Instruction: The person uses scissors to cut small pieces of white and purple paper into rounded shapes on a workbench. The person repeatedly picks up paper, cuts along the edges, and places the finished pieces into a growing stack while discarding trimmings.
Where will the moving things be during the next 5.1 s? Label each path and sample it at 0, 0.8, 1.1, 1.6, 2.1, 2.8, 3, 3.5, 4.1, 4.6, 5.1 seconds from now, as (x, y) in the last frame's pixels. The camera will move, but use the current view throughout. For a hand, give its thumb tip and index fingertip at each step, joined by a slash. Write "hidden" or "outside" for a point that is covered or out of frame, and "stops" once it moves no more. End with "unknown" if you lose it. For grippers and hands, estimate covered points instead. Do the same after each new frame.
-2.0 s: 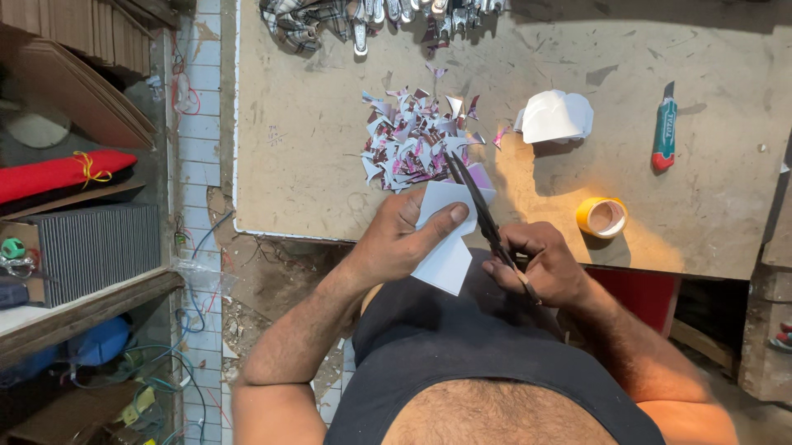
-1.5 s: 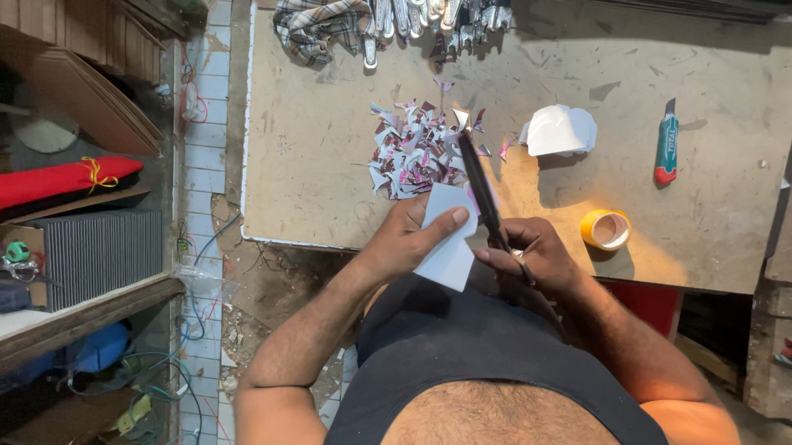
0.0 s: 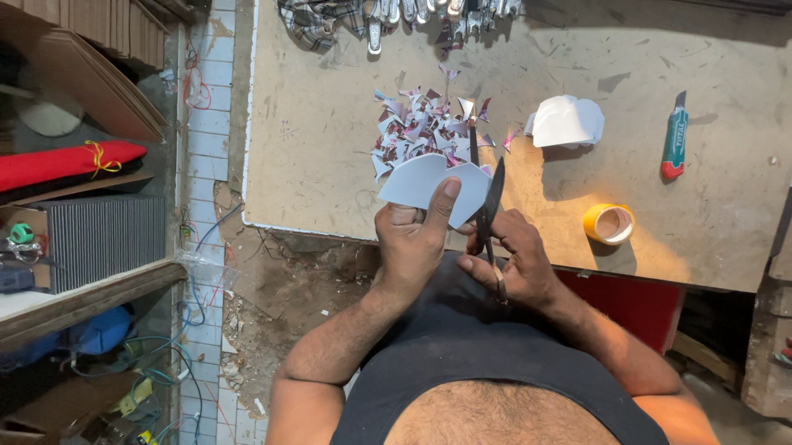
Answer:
large metal scissors: (484, 225) (488, 218) (491, 229) (541, 208) (554, 189) stops
white and purple notched paper piece: (433, 189) (435, 192) (441, 201) (412, 193) (476, 182) (597, 107) stops
white and purple notched paper piece: hidden hidden hidden hidden hidden (471, 186) (471, 186) (474, 184) (478, 190) (476, 192) (479, 246)
left hand: (451, 185)/(454, 175) (451, 191)/(455, 188) (457, 204)/(460, 208) (433, 191)/(438, 195) (493, 182)/(500, 184) (451, 200)/(429, 184) (452, 200)/(428, 183) (457, 198)/(433, 180) (458, 203)/(453, 178) (459, 203)/(469, 186) (482, 231)/(500, 161)
right hand: (462, 264)/(468, 236) (483, 261)/(503, 262) (484, 266)/(505, 262) (527, 243)/(549, 253) (533, 204)/(530, 185) (518, 181)/(522, 158) (495, 198)/(500, 165) (494, 215)/(477, 201) (503, 196)/(504, 185) (489, 196)/(483, 185) (510, 215)/(499, 189)

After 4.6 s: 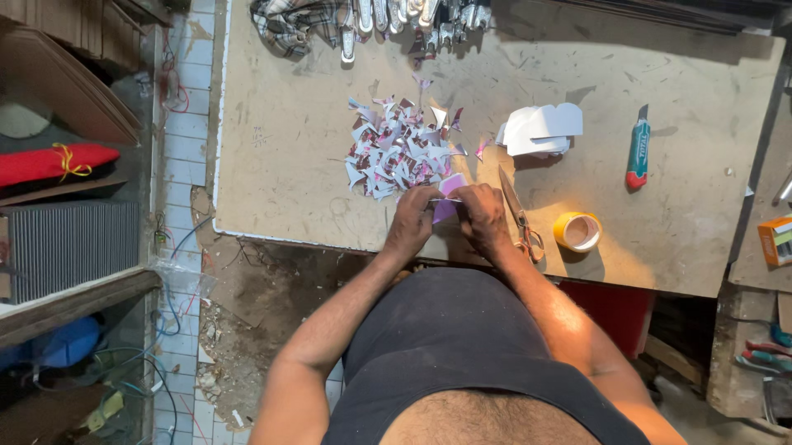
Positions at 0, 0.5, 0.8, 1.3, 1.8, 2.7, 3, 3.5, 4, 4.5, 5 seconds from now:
large metal scissors: (520, 216) (520, 216) (520, 216) (520, 216) (520, 216) (527, 217) (533, 207) (509, 235) (500, 238) (505, 247) (481, 237)
white and purple notched paper piece: (445, 200) (443, 254) (432, 260) (445, 191) (466, 247) (445, 215) (461, 209) (480, 220) (468, 228) (465, 250) (439, 240)
left hand: (429, 211)/(438, 195) (447, 239)/(464, 171) (446, 236)/(484, 194) (433, 169)/(449, 170) (472, 222)/(477, 227) (447, 194)/(456, 194) (459, 189)/(471, 190) (484, 201)/(485, 196) (477, 203)/(483, 205) (478, 223)/(484, 231) (451, 218)/(462, 229)
right hand: (458, 204)/(451, 193) (471, 224)/(460, 198) (474, 239)/(470, 226) (479, 215)/(475, 205) (486, 248)/(491, 205) (521, 248)/(529, 242) (517, 264)/(518, 260) (475, 279)/(479, 249) (488, 278)/(484, 263) (498, 283)/(494, 257) (479, 273)/(500, 276)

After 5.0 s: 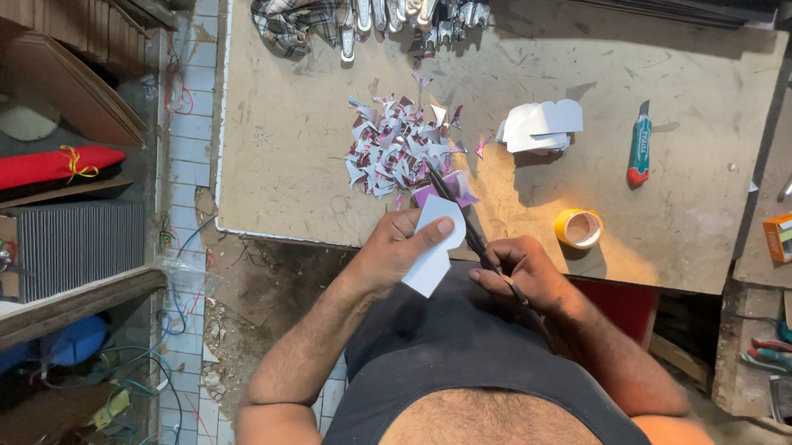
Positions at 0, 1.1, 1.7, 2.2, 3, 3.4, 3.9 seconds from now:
large metal scissors: (476, 241) (477, 240) (485, 242) (491, 243) (516, 213) (511, 213) (504, 212)
white and purple notched paper piece: (433, 245) (419, 197) (427, 203) (438, 209) (411, 184) (486, 170) (569, 105)
left hand: (445, 223)/(456, 235) (439, 202)/(447, 202) (450, 205)/(459, 201) (453, 215)/(461, 213) (417, 184)/(430, 191) (479, 201)/(474, 178) (420, 207)/(405, 194)
right hand: (475, 278)/(496, 281) (463, 297)/(461, 245) (465, 275)/(471, 263) (481, 283)/(485, 265) (513, 238)/(525, 238) (508, 188)/(512, 169) (513, 170)/(524, 152)

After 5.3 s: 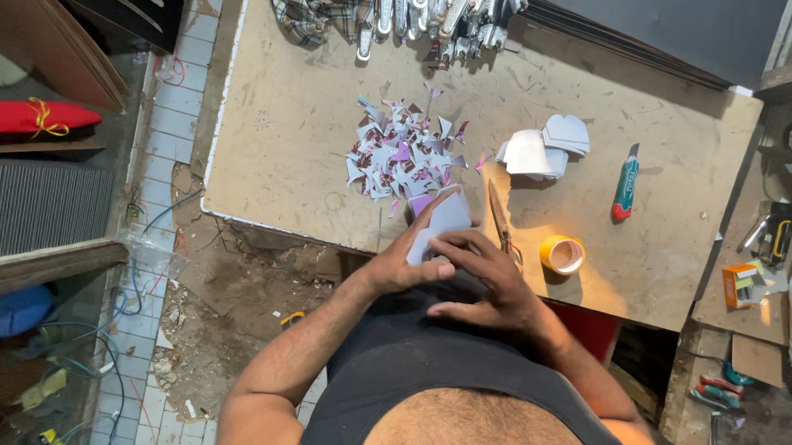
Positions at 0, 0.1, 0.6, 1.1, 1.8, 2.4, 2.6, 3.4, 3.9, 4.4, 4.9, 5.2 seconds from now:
large metal scissors: (502, 230) (502, 230) (502, 230) (502, 230) (503, 234) (503, 236) (503, 235) (502, 257) (493, 261) (491, 252) (494, 244) (510, 230)
white and purple notched paper piece: (439, 229) (434, 246) (459, 269) (467, 281) (511, 223) (418, 214) (425, 219) (482, 248) (474, 257) (455, 261) (445, 258) (457, 246)
left hand: (447, 271)/(455, 193) (435, 268)/(464, 208) (451, 265)/(453, 240) (455, 288)/(469, 257) (502, 229)/(503, 199) (412, 201)/(422, 198) (423, 206)/(433, 206) (481, 230)/(486, 219) (478, 234)/(485, 236) (468, 242)/(472, 254) (456, 237)/(466, 246) (461, 231)/(471, 236)
right hand: (438, 300)/(442, 243) (451, 279)/(463, 233) (479, 270)/(480, 241) (476, 290)/(479, 255) (507, 245)/(531, 223) (504, 262)/(518, 249) (501, 264)/(512, 255) (478, 330)/(477, 264) (476, 305)/(470, 277) (482, 302)/(480, 286) (482, 282)/(482, 277) (476, 276)/(482, 259)

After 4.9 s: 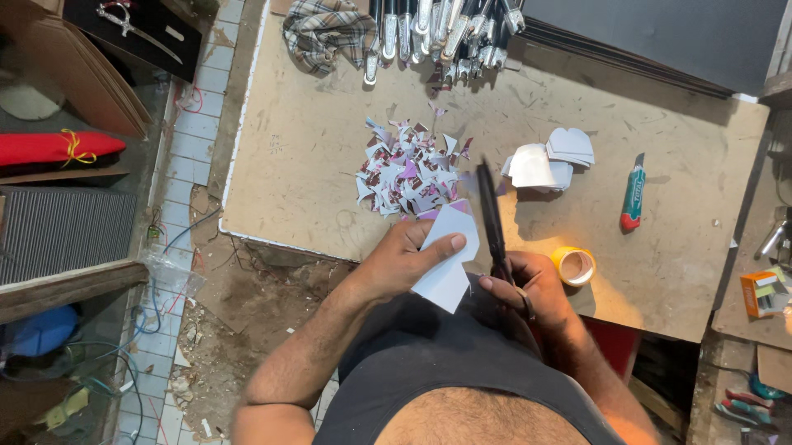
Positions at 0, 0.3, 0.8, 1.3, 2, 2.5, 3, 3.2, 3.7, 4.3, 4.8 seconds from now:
large metal scissors: (497, 247) (513, 233) (525, 236) (490, 248) (500, 254) (482, 250) (504, 244) (495, 251) stops
white and purple notched paper piece: (447, 257) (458, 246) (450, 211) (448, 203) (447, 215) (442, 217) (461, 187) (521, 191) (571, 139) (553, 153) (531, 169)
left hand: (458, 237)/(468, 247) (462, 232)/(473, 237) (463, 220)/(467, 214) (462, 209)/(468, 209) (460, 221)/(468, 221) (451, 222)/(455, 225) (454, 192)/(466, 193) (525, 198)/(527, 206) (496, 213)/(489, 202) (509, 181)/(487, 166) (521, 176)/(503, 153)
right hand: (485, 284)/(486, 280) (479, 278)/(485, 261) (502, 276)/(494, 257) (460, 292)/(469, 251) (477, 294)/(482, 283) (474, 282)/(487, 274) (521, 245)/(522, 238) (550, 212)/(543, 199) (588, 169)/(594, 131) (558, 186)/(562, 159) (539, 182)/(553, 170)

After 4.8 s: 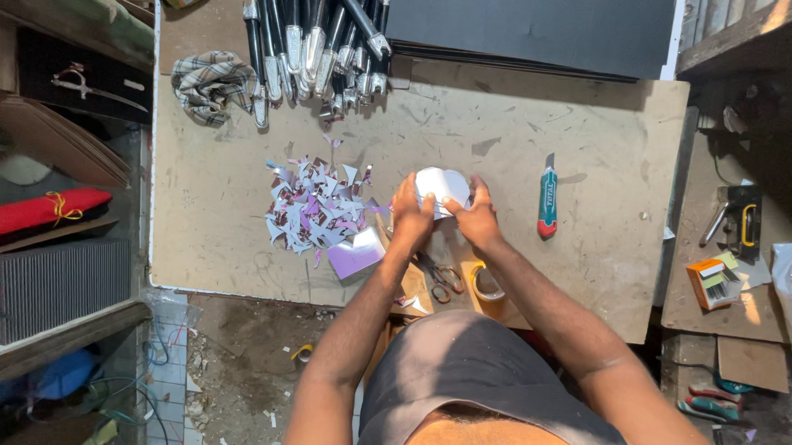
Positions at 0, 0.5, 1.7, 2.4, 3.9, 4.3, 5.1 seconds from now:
stack of rounded white paper pieces: (442, 193) (428, 205) (434, 205) (460, 193) outside outside hidden
left hand: (431, 195)/(410, 173) (417, 225)/(404, 178) (419, 225)/(410, 180) (448, 212)/(450, 173) (501, 230)/(500, 180) (434, 235)/(424, 205) (342, 247)/(321, 242)
right hand: (447, 200)/(470, 179) (439, 228)/(439, 199) (448, 227)/(453, 189) (481, 216)/(475, 171) outside outside (550, 172)/(542, 171)

